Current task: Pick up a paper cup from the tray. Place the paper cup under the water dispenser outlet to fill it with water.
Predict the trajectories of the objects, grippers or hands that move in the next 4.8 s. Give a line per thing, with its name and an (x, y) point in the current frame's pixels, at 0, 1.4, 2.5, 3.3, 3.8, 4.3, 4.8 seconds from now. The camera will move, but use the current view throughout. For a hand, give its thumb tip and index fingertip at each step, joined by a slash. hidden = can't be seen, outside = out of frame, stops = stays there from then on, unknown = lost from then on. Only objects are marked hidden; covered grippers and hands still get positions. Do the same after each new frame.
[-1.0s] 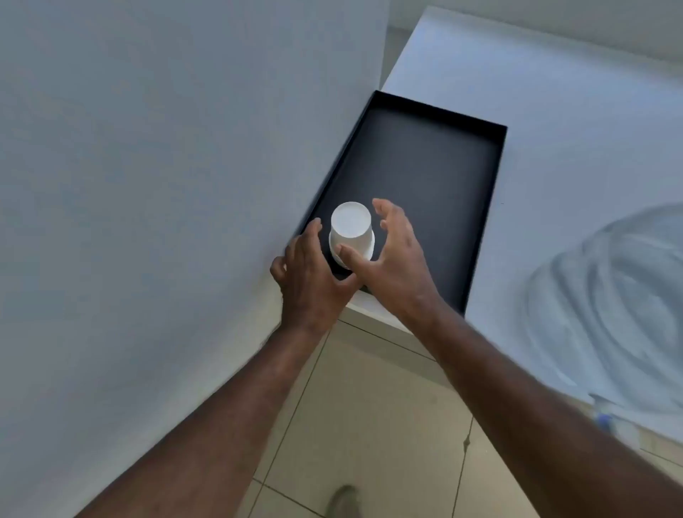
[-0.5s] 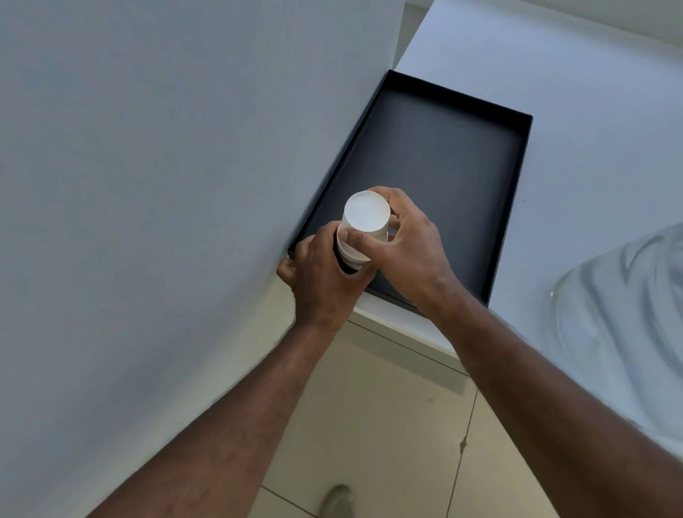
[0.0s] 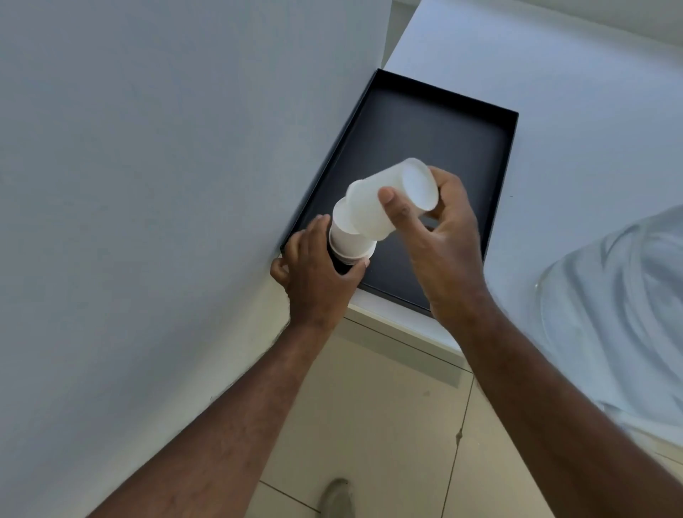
white paper cup: (391, 199) (591, 482) (595, 446) (593, 445) (591, 443) (595, 444) (605, 464)
left hand: (365, 262)/(327, 222) (639, 503)/(653, 435) (653, 445)/(663, 437) (655, 447)/(660, 435) (652, 446)/(659, 435) (652, 453)/(665, 443) (618, 476)/(632, 467)
right hand: (388, 191)/(409, 171) (564, 490)/(601, 474) (562, 447)/(609, 432) (562, 448)/(610, 438) (562, 446)/(606, 435) (564, 447)/(612, 437) (569, 462)/(625, 456)

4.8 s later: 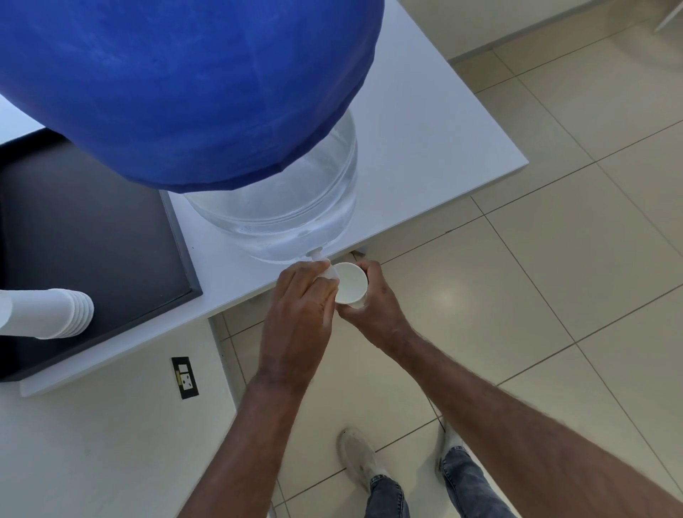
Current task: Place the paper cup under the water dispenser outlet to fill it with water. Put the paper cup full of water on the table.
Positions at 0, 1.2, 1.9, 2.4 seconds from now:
white paper cup: (348, 285) (456, 78) (439, 72) (435, 70)
left hand: (328, 294)/(328, 282) (419, 130)/(388, 97) (412, 136)/(379, 114) (412, 136)/(378, 115)
right hand: (332, 304)/(351, 270) (443, 96)/(462, 64) (426, 90)/(445, 54) (423, 88)/(441, 52)

